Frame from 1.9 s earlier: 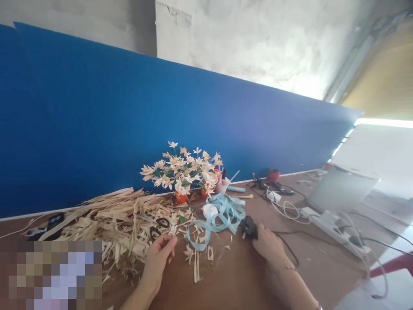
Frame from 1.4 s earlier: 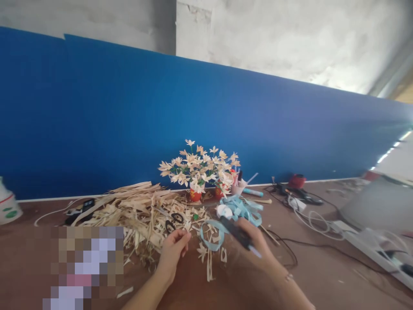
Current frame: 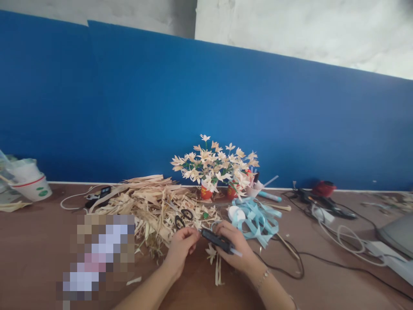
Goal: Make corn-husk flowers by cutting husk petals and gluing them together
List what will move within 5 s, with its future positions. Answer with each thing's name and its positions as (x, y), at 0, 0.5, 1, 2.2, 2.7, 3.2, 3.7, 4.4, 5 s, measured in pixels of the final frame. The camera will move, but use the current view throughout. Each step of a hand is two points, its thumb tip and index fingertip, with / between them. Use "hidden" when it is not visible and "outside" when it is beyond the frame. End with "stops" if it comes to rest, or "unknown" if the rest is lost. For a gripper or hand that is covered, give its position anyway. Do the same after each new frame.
black hot glue gun: (217, 240) (218, 240) (265, 230) (288, 251) stops
small corn-husk flower: (197, 226) (198, 226) (197, 223) (189, 217) (195, 225) (195, 226) (195, 226) (198, 225) (197, 228)
left hand: (201, 232)/(197, 238) (202, 233)/(198, 240) (201, 231)/(198, 236) (193, 224)/(191, 227) (196, 230)/(194, 235) (198, 234)/(194, 238) (200, 234)/(195, 237) (201, 233)/(196, 235) (196, 234)/(195, 232)
right hand: (220, 246)/(221, 245) (221, 245)/(220, 243) (264, 242)/(267, 236) (201, 245)/(195, 244) (202, 226)/(198, 224) (201, 226)/(198, 227) (202, 227)/(198, 227) (203, 217)/(205, 225) (200, 224)/(204, 230)

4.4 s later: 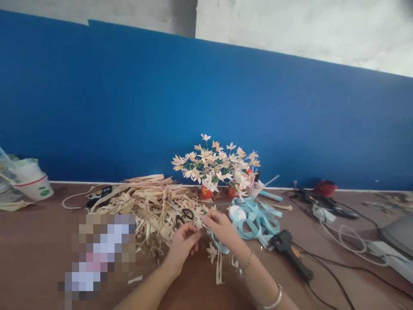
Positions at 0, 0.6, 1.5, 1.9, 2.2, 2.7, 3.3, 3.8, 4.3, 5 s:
small corn-husk flower: (199, 224) (198, 227) (197, 229) (199, 232) (200, 232) (206, 243) (208, 244) (200, 231) (205, 229) (199, 223)
left hand: (202, 232)/(197, 234) (197, 233)/(196, 232) (195, 231)/(196, 236) (197, 234)/(198, 239) (198, 236)/(198, 241) (205, 246)/(205, 251) (206, 249)/(205, 255) (202, 235)/(197, 241) (206, 236)/(202, 237) (203, 232)/(199, 237)
right hand: (203, 216)/(206, 225) (201, 223)/(205, 229) (201, 227)/(203, 231) (202, 226)/(203, 230) (203, 225)/(200, 224) (204, 242)/(202, 245) (204, 237)/(205, 242) (204, 226)/(209, 234) (210, 227)/(211, 232) (293, 245)/(295, 248)

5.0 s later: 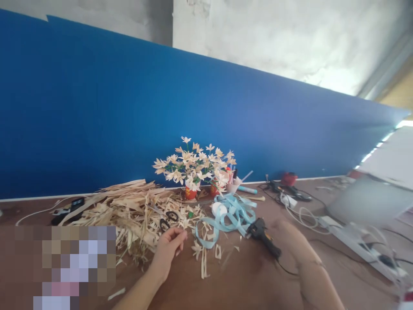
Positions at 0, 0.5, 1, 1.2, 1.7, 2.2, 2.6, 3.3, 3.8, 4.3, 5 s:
black hot glue gun: (263, 237) (272, 222) (201, 241) (198, 238) (198, 239) (199, 238) (210, 237) (242, 238) (262, 238) stops
small corn-husk flower: (184, 223) (183, 222) (183, 225) (182, 224) (182, 223) (182, 222) (183, 223) (172, 217) (171, 215) (177, 221) (178, 222)
corn-husk petal: hidden hidden hidden hidden hidden hidden hidden (177, 241) (179, 231) (180, 221) hidden
left hand: (188, 231)/(184, 237) (186, 231)/(184, 238) (186, 230)/(182, 238) (185, 228)/(182, 236) (185, 229)/(182, 237) (185, 229)/(182, 237) (186, 232)/(184, 238) (175, 224)/(174, 229) (174, 223)/(174, 229) (178, 226)/(177, 234) (181, 228)/(178, 235)
right hand: (266, 230)/(268, 233) (267, 226)/(270, 227) (204, 243)/(205, 241) (200, 242)/(202, 238) (202, 243)/(202, 240) (202, 242)/(203, 240) (213, 239)/(212, 229) (238, 230)/(235, 231) (183, 238)/(178, 241) (186, 222)/(184, 221) (185, 222)/(182, 224)

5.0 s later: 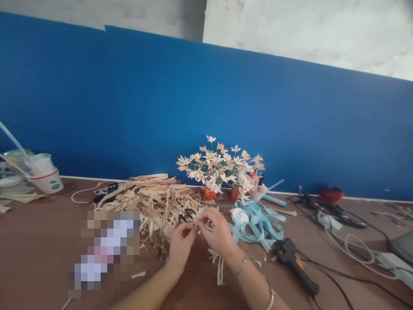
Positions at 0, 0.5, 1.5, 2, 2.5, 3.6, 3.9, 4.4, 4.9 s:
small corn-husk flower: (196, 221) (196, 221) (196, 220) (195, 221) (197, 223) (199, 230) (202, 237) (201, 235) (199, 230)
left hand: (198, 228)/(195, 234) (198, 229)/(196, 234) (200, 227)/(197, 227) (199, 227)/(197, 228) (199, 229)/(196, 229) (199, 234)/(200, 240) (201, 239)/(204, 244) (200, 239)/(201, 245) (198, 234)/(199, 241)
right hand: (203, 222)/(200, 224) (203, 223)/(199, 224) (203, 225)/(199, 226) (202, 227)/(196, 228) (203, 219)/(206, 228) (202, 225)/(202, 231) (203, 230)/(205, 235) (201, 230)/(205, 233) (203, 226)/(204, 227)

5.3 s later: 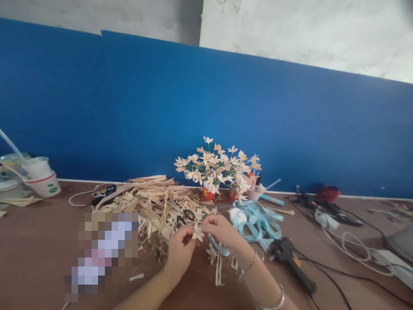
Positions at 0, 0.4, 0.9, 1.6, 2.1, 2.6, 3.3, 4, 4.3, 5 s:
small corn-husk flower: (198, 232) (197, 231) (196, 231) (196, 228) (193, 225) (191, 224) stops
black-handled scissors: (184, 217) (184, 217) (184, 217) (184, 217) (184, 217) (184, 217) (190, 212) (207, 242) stops
left hand: (197, 236)/(198, 242) (195, 235)/(196, 241) (196, 236)/(196, 242) (197, 231)/(195, 232) (194, 227)/(191, 227) unknown
right hand: (202, 228)/(205, 233) (201, 233)/(204, 235) (202, 232)/(203, 233) (237, 229)/(241, 236) (238, 243)/(242, 255) (209, 223)/(205, 226) (191, 219)/(186, 210) (203, 244)/(200, 243) stops

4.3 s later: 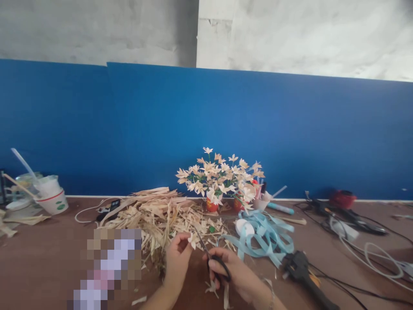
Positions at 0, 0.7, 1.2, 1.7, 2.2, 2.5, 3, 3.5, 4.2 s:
black-handled scissors: (212, 260) (212, 261) (212, 261) (211, 262) (211, 261) (211, 261) (212, 262) (213, 260) (198, 228)
right hand: (208, 262)/(205, 262) (209, 263)/(206, 262) (207, 264)/(205, 264) (207, 264)/(204, 263) (206, 265)/(204, 265) (206, 263)/(205, 265) (206, 264)/(206, 267) (207, 265)/(209, 260) (196, 238)/(195, 225)

